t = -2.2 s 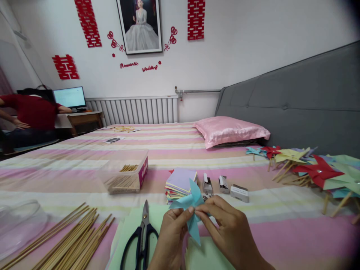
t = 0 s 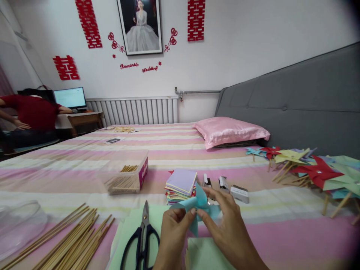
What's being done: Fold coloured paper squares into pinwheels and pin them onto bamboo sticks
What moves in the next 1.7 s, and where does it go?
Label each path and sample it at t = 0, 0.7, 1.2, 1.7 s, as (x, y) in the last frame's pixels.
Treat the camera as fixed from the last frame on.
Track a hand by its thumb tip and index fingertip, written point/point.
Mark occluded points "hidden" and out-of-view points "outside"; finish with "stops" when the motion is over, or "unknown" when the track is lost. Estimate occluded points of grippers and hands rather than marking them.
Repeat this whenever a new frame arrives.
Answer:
left hand: (201, 208)/(202, 202) (201, 208)/(202, 214) (203, 209)/(202, 208) (204, 212)/(203, 204)
right hand: (202, 210)/(203, 193) (201, 208)/(196, 208) (201, 209)/(196, 207) (199, 209)/(192, 201)

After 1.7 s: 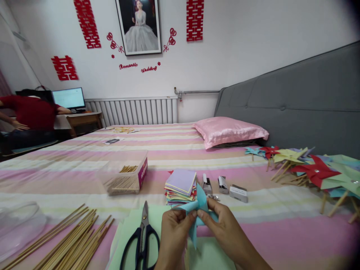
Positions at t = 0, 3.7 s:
right hand: (198, 209)/(191, 201) (217, 203)/(216, 192)

